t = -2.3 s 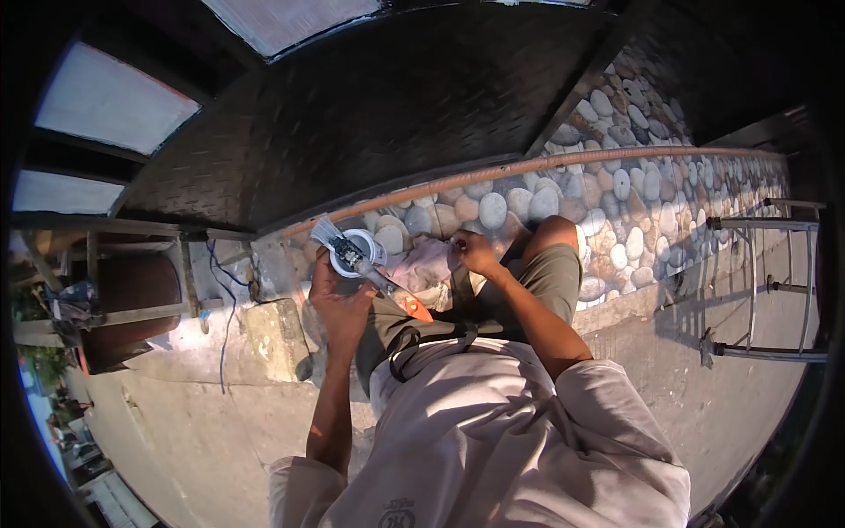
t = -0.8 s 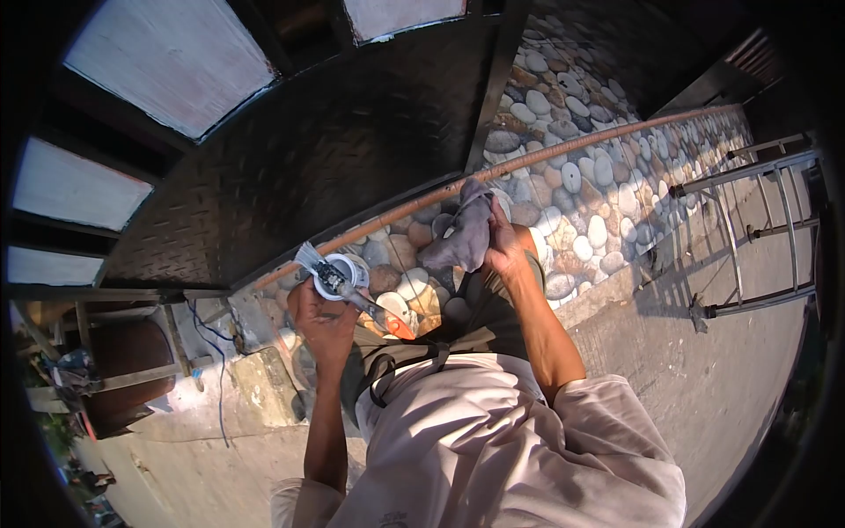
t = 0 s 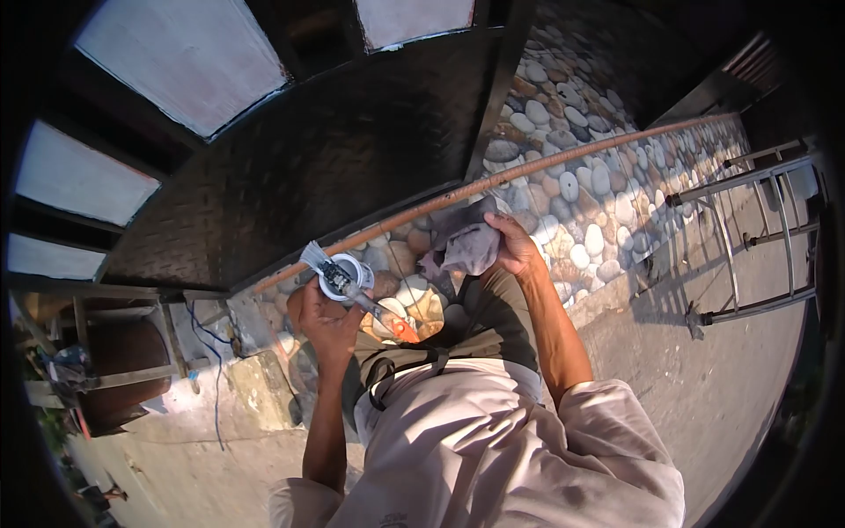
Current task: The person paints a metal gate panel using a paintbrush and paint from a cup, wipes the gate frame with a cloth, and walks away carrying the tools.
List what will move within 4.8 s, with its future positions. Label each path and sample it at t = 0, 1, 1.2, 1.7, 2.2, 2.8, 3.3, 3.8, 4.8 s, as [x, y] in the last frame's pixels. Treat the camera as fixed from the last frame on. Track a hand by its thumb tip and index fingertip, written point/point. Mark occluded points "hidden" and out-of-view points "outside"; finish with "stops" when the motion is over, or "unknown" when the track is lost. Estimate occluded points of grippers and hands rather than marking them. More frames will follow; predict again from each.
small white paint cup: [343, 279] [363, 263] [365, 260] [373, 265] [376, 274] [375, 276] [370, 270] stops
paintbrush with orange-tipped handle: [360, 297] [376, 286] [377, 282] [385, 288] [387, 293] [387, 300] [381, 293] stops
pinkish-gray cloth: [465, 243] [517, 223] [520, 219] [518, 208] [538, 186] [481, 212] [461, 220] [477, 224] [518, 86]
left hand: [365, 293]/[335, 270] [382, 277]/[354, 255] [384, 274]/[358, 253] [392, 282]/[365, 259] [397, 293]/[366, 262] [394, 294]/[368, 265] [392, 286]/[365, 260] [391, 287]/[360, 258] [384, 288]/[355, 261]
right hand: [486, 214]/[476, 209] [510, 208]/[511, 192] [503, 211]/[506, 198] [532, 183]/[528, 184] [547, 147]/[544, 138] [478, 161]/[485, 159] [465, 216]/[465, 219] [498, 200]/[500, 200] [486, 73]/[473, 25]

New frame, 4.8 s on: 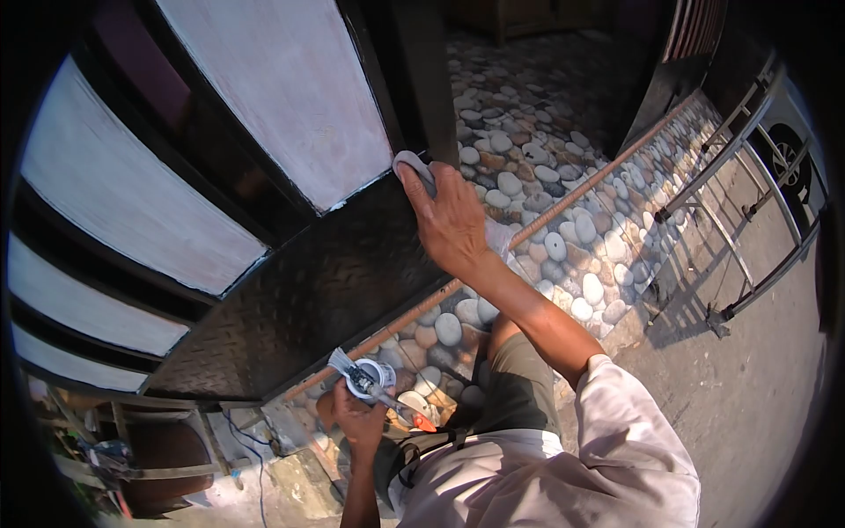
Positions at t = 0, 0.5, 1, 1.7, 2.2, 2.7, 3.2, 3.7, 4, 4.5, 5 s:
pinkish-gray cloth: [449, 205] [428, 209] [435, 232] [428, 185] [428, 173] [428, 170] [430, 172] [416, 77] outside outside outside
right hand: [423, 198]/[395, 165] [416, 192]/[394, 160] [429, 208]/[409, 178] [407, 104]/[368, 60] [397, 75]/[350, 34] [401, 74]/[351, 37] [404, 77]/[357, 39] outside unknown

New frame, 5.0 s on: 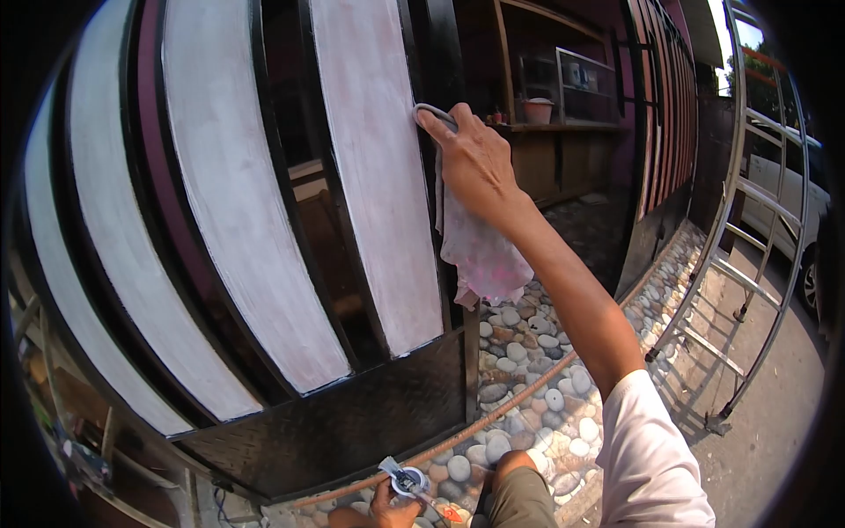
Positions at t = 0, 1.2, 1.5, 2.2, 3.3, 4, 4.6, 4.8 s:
small white paint cup: [409, 482] [421, 484] [421, 481] [412, 494] [394, 499] [399, 500] stops
paintbrush with orange-tipped handle: [421, 495] [431, 495] [422, 486] [424, 505] [404, 511] [408, 511] stops
pinkish-gray cloth: [478, 243] [482, 243] [473, 194] [485, 343] [433, 393] [432, 389] [452, 384] [448, 383]
left hand: [423, 494]/[401, 479] [434, 491]/[415, 476] [432, 491]/[412, 477] [431, 505]/[406, 490] [411, 507]/[386, 494] [416, 508]/[393, 494] stops
right hand: [452, 144]/[424, 112] [447, 140]/[424, 110] [439, 86]/[419, 59] [463, 278]/[443, 253] [411, 380]/[400, 357] [413, 379]/[403, 358] [432, 368]/[428, 346] [443, 363]/[438, 339]

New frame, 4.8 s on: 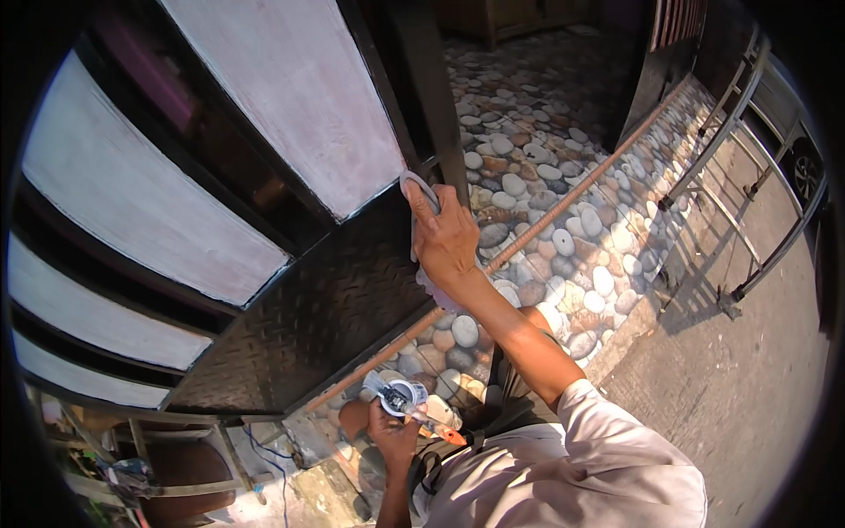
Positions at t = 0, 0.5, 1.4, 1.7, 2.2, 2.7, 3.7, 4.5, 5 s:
small white paint cup: [401, 397] [399, 401] [376, 423] [365, 428] [370, 429] [408, 394] [529, 334] outside outside
paintbrush with orange-tipped handle: [415, 412] [413, 414] [391, 434] [379, 439] [385, 440] [422, 408] [541, 364] hidden outside
pinkish-gray cloth: [425, 244] [416, 246] [340, 312] [325, 314] [360, 304] [559, 283] [591, 404] [749, 230] outside
left hand: [421, 406]/[396, 394] [417, 408]/[392, 396] [396, 427]/[368, 417] [385, 433]/[359, 424] [390, 434]/[362, 425] [428, 404]/[400, 391] [541, 357]/[517, 321] unknown
right hand: [415, 216]/[399, 182] [390, 235]/[373, 203] [327, 294]/[296, 270] [292, 319]/[260, 298] [367, 277]/[344, 254] [547, 286]/[560, 264] [625, 404]/[615, 391] [765, 230]/[751, 222] outside

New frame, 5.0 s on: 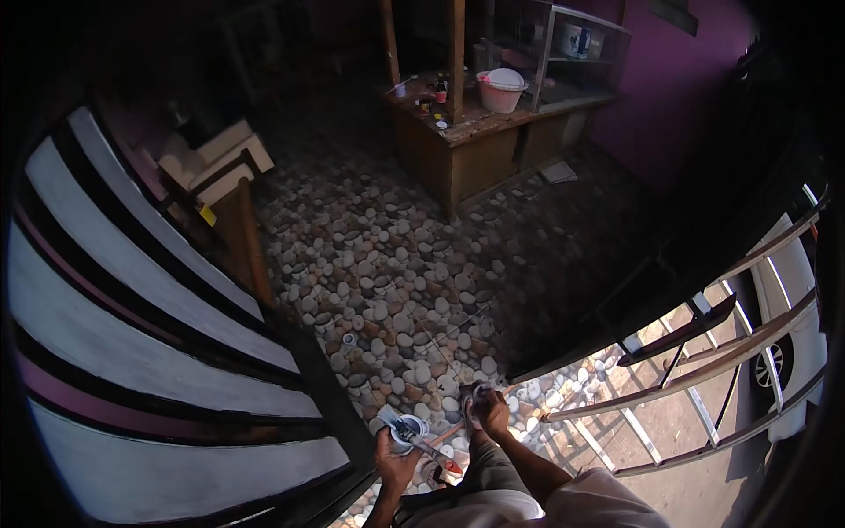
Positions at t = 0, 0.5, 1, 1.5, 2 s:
small white paint cup: [408, 430] [373, 250] [345, 139] [343, 99] [341, 82]
paintbrush with orange-tipped handle: [421, 444] [385, 257] [351, 143] [347, 101] [342, 84]
pinkish-gray cloth: [475, 403] [469, 264] [483, 154] [471, 114] [484, 120]
left hand: [424, 443]/[401, 425] [387, 257]/[367, 244] [354, 143]/[340, 137] [349, 101]/[341, 97] [342, 84]/[340, 81]
right hand: [477, 403]/[482, 393] [465, 257]/[470, 254] [487, 146]/[491, 143] [484, 105]/[490, 104] [419, 162]/[422, 166]

